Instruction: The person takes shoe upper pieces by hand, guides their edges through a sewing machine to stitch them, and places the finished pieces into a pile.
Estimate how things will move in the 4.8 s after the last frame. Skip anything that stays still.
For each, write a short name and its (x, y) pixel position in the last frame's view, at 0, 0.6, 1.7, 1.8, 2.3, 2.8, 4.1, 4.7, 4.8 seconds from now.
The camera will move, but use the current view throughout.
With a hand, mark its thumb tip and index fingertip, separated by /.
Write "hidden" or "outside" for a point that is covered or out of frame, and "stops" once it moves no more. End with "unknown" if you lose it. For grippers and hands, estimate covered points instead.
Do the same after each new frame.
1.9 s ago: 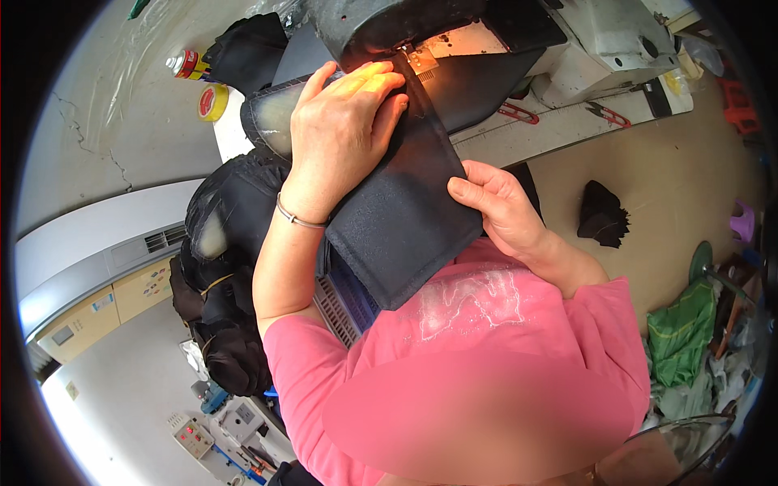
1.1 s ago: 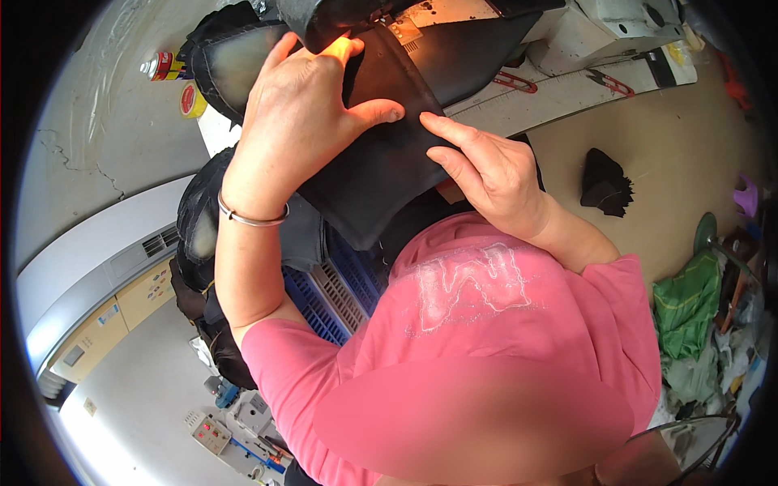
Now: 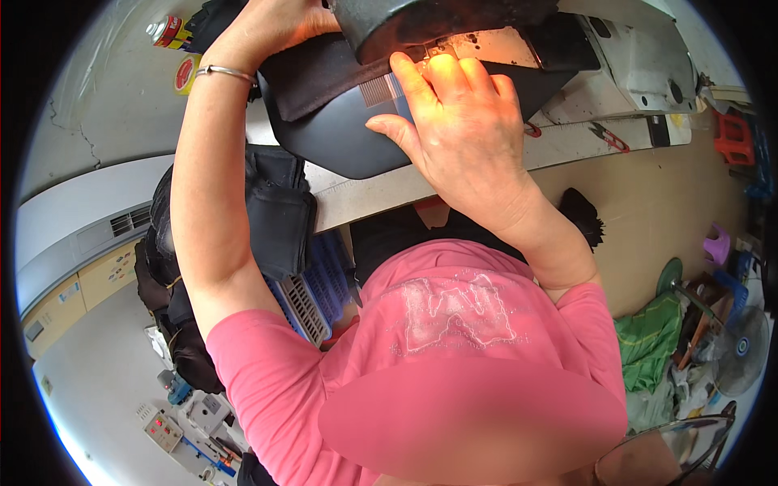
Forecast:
black shoe upper with pale toe: (319, 61) (331, 103) (292, 135) (339, 147) (369, 201) (395, 184) (382, 105) (294, 54) (278, 39)
left hand: (351, 7)/outside (371, 92)/(359, 46) (385, 116)/(393, 85) (386, 104)/(383, 67) (384, 111)/(397, 72) (390, 94)/(400, 55) (394, 87)/(362, 19) (351, 19)/outside (348, 21)/outside
right hand: (379, 125)/(400, 66) (375, 213)/(370, 181) (428, 199)/(428, 182) (400, 208)/(398, 183) (392, 179)/(370, 194) (435, 159)/(403, 165) (442, 156)/(440, 118) (387, 120)/(403, 72) (389, 115)/(405, 69)

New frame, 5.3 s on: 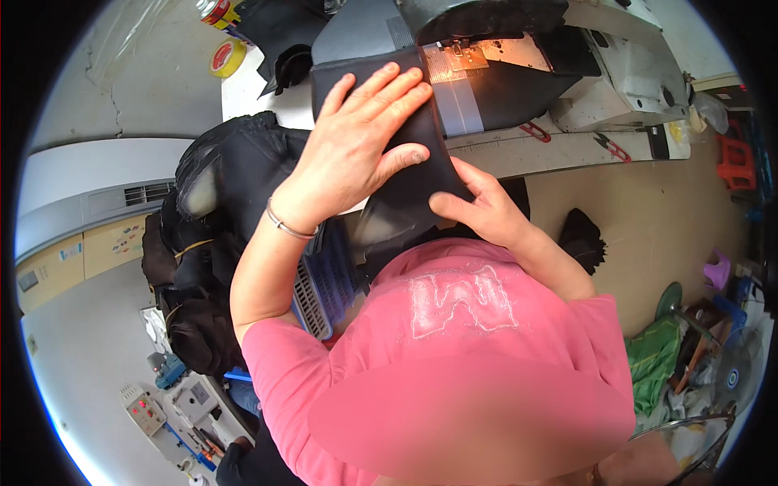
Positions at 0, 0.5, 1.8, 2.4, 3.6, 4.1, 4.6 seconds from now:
black shoe upper with pale toe: (391, 158) (343, 172) (281, 28) stops
black shoe upper with pale toe: (249, 182) (249, 182) (277, 185) (276, 183) (237, 152) (396, 148) (399, 160)
left hand: (424, 155)/(426, 86) (309, 190)/(304, 170) (271, 229)/(259, 220) (217, 195)/(190, 195) (148, 284)/(117, 299) (388, 103)/(390, 77) (410, 103)/(429, 74)
right hand: (431, 200)/(419, 164) (374, 168)/(353, 159) (328, 193)/(307, 175) (324, 167)/(317, 160) (329, 232)/(321, 146) (455, 166)/(433, 155) (456, 196)/(431, 186)

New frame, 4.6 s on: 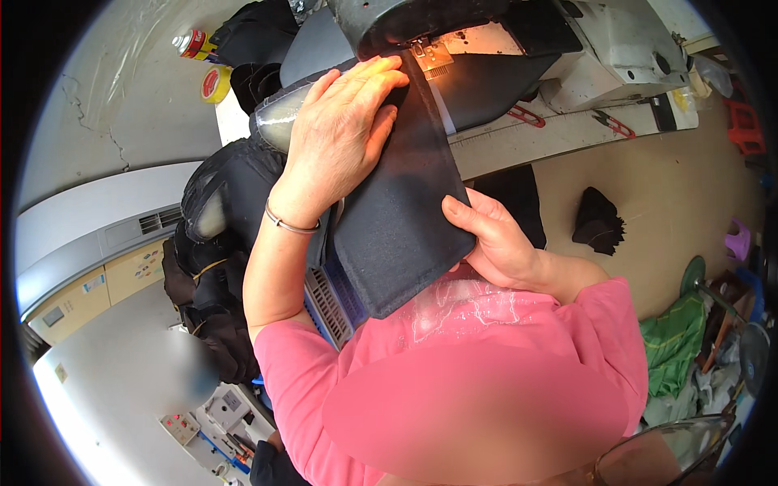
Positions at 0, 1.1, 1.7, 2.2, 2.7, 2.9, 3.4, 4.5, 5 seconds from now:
black shoe upper with pale toe: (391, 164) (380, 126) (356, 94) (347, 83) (342, 73) (338, 71) (324, 58) (319, 85) (329, 87)
left hand: (388, 109)/(402, 77) (407, 89)/(376, 41) (376, 48)/(365, 22) (313, 62)/(324, 19) (406, 108)/(410, 72) (398, 109)/(412, 69) (379, 72)/(382, 39) (396, 126)/(393, 92) (388, 123)/(400, 93)
right hand: (446, 196)/(422, 189) (450, 158)/(462, 187) (447, 146)/(457, 176) (430, 169)/(424, 98) (453, 158)/(444, 101) (452, 162)/(442, 103) (449, 162)/(441, 106) (415, 119)/(410, 76) (452, 136)/(426, 125)

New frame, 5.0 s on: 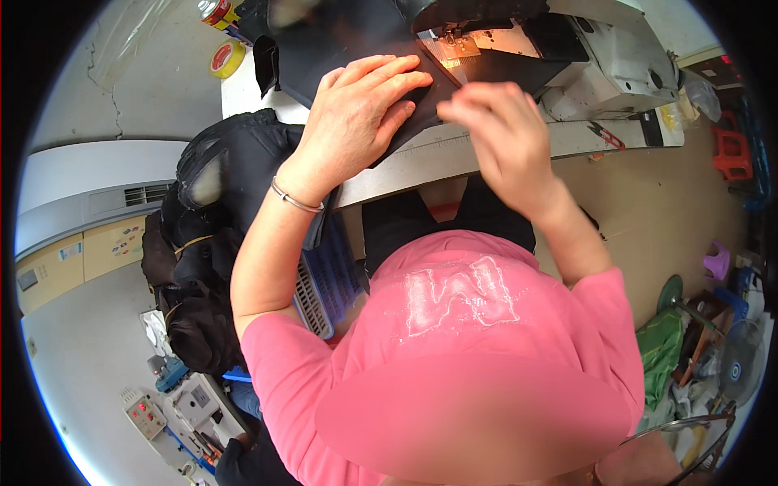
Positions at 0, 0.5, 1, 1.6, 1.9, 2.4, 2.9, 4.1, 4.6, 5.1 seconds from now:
black shoe upper with pale toe: (359, 61) (342, 97) (362, 112) (418, 147) (431, 148) (446, 128) (427, 95) (373, 117) (398, 138) (273, 134)
left hand: (409, 104)/(425, 77) (429, 84)/(405, 60) (375, 52)/(352, 50) (405, 81)/(433, 51) (416, 78)/(441, 49) (433, 72)/(433, 52) (429, 75)/(401, 33) (388, 93)/(386, 50) (346, 128)/(298, 87) (254, 119)/(250, 107)
right hand: (469, 124)/(447, 109) (362, 171)/(354, 161) (370, 149)/(370, 134) (454, 144)/(426, 141) (467, 140)/(440, 138) (484, 142)/(491, 121) (478, 116)/(483, 92) (463, 170)/(465, 144) (438, 148)/(417, 142) (328, 118)/(321, 116)

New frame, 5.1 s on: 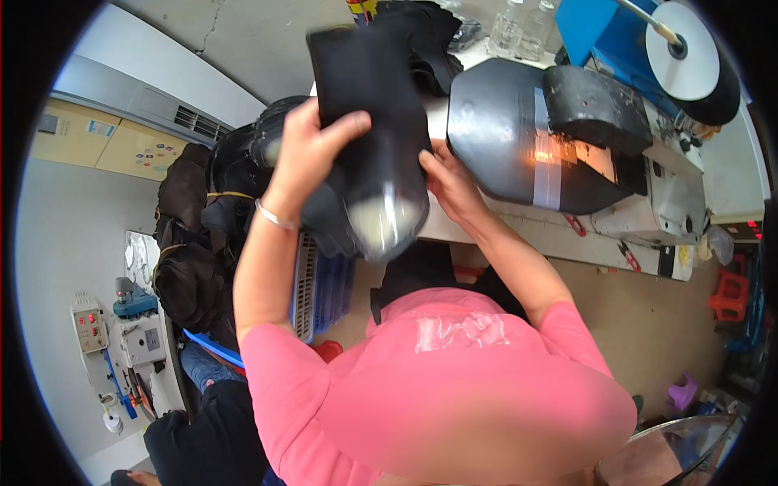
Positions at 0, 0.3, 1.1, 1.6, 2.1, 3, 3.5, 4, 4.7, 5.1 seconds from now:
black shoe upper with pale toe: (377, 140) (407, 9) (421, 44) (415, 40) stops
black shoe upper with pale toe: (319, 200) (319, 200) (319, 200) (319, 200) (316, 184) (522, 204) (558, 222) (561, 217) (576, 172) (575, 147)
left hand: (370, 117)/(367, 103) outside (423, 105)/(442, 91) (426, 166)/(435, 143) (289, 163)/(267, 152) (504, 162)/(513, 141) (523, 172)/(541, 161) (530, 167)/(545, 152) (514, 174)/(527, 137) (521, 176)/(529, 130)
right hand: (421, 150)/(412, 144) (441, 54)/(442, 55) (488, 133)/(492, 123) (437, 158)/(434, 145) (377, 178)/(375, 160) (524, 210)/(507, 196) (530, 238)/(512, 219) (533, 239)/(528, 227) (527, 223)/(551, 193) (529, 217)/(544, 187)

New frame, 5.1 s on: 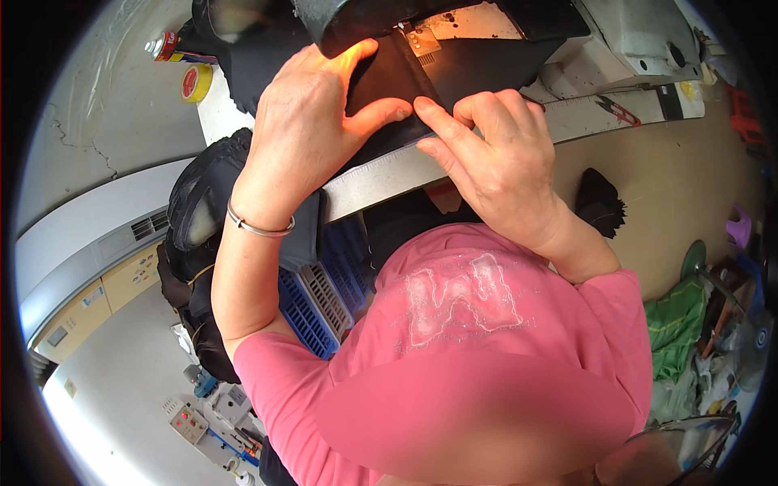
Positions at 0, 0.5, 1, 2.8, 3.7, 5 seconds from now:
black shoe upper with pale toe: (340, 73) (313, 48) (287, 64) (411, 160) (362, 112) (330, 182)
left hand: (392, 104)/(367, 48) (392, 52)/outside (343, 59)/(294, 18) (395, 81)/(389, 53) (393, 70)/(360, 0) (377, 141)/(374, 91)
right hand: (430, 146)/(421, 103) (424, 137)/(417, 91) (423, 187)/(416, 164) (469, 161)/(473, 143) (431, 125)/(430, 92) (393, 176)/(381, 162)

